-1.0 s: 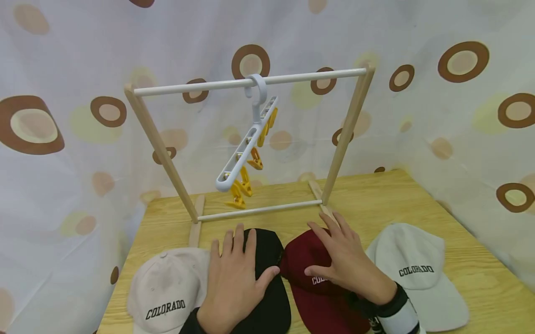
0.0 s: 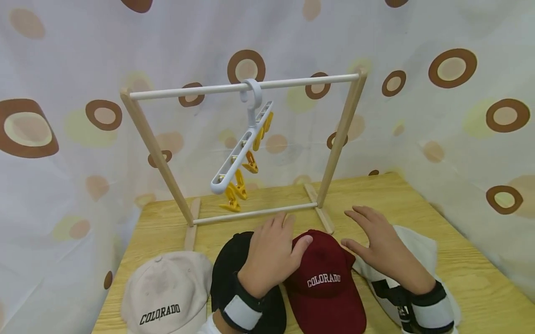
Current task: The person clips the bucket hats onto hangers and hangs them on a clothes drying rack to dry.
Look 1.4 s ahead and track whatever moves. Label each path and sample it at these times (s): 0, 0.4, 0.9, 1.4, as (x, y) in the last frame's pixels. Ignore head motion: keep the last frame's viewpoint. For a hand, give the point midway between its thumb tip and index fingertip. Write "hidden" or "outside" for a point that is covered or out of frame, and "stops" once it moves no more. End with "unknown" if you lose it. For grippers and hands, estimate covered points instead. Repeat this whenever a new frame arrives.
left hand: (307, 224) (334, 222) (354, 233) (367, 242)
right hand: (347, 224) (374, 219) (399, 222) (408, 225)

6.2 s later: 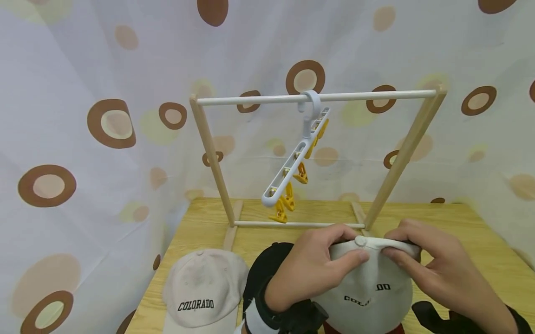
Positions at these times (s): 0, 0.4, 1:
light grey Colorado cap: (366, 286) (338, 291) (335, 286)
left hand: (369, 246) (351, 257) (337, 273)
right hand: (385, 249) (365, 199) (337, 145)

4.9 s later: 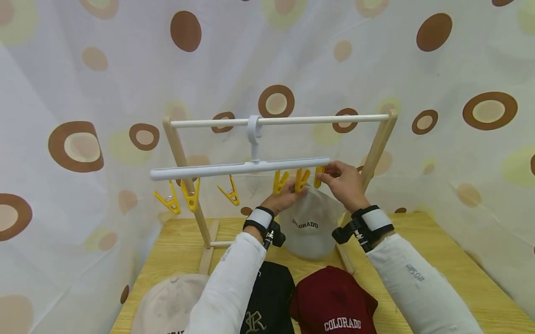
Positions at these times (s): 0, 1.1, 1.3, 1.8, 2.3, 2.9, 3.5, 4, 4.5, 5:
light grey Colorado cap: (308, 221) (309, 225) (308, 222) (312, 222) (317, 222) (314, 224) (314, 226) (313, 232) stops
left hand: (314, 185) (314, 184) (315, 182) (316, 183) (315, 179) (314, 181) (307, 190) (293, 206) (306, 218) (319, 233)
right hand: (324, 170) (322, 173) (322, 173) (322, 173) (322, 171) (321, 175) (321, 178) (318, 183) (336, 182) (352, 193)

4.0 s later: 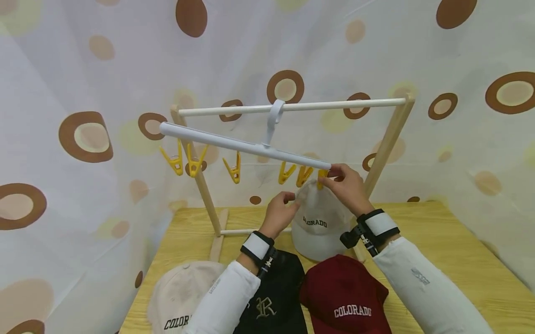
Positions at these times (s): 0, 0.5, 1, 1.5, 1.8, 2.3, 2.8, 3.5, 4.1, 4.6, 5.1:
dark red Colorado cap: (347, 300) (347, 300) (347, 300) (347, 300) (347, 300) (350, 301) (350, 301) (352, 304) (356, 309) stops
left hand: (303, 196) (316, 208) (329, 223) (336, 245) (335, 251) (336, 264) (336, 264) (340, 262) (351, 267) (355, 270) (356, 274)
right hand: (329, 173) (347, 171) (365, 182) (384, 209) (385, 227) (371, 257) (360, 261) (362, 268) (368, 271) (367, 277) (364, 278)

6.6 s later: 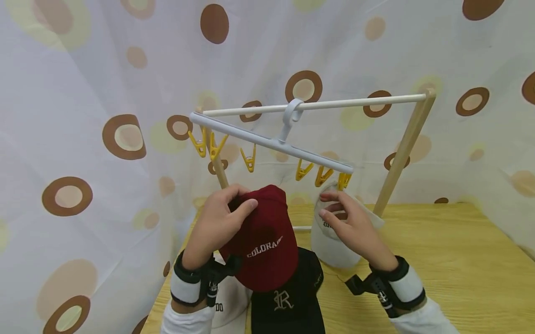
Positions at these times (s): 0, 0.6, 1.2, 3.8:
white hanger with yellow clips: (281, 147) (281, 147) (281, 147) (297, 152)

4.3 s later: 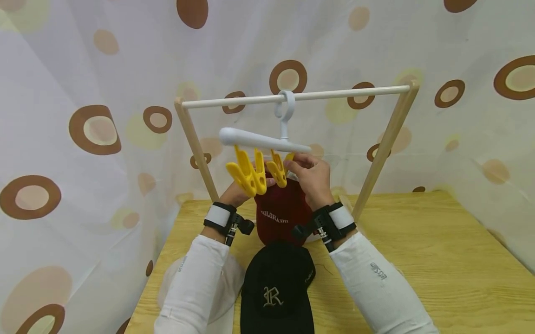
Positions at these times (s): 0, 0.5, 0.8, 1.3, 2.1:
dark red Colorado cap: (280, 212) (281, 208) (281, 207) (282, 207) (292, 204)
right hand: (293, 159) (293, 160) (292, 161) (293, 162) (302, 168)

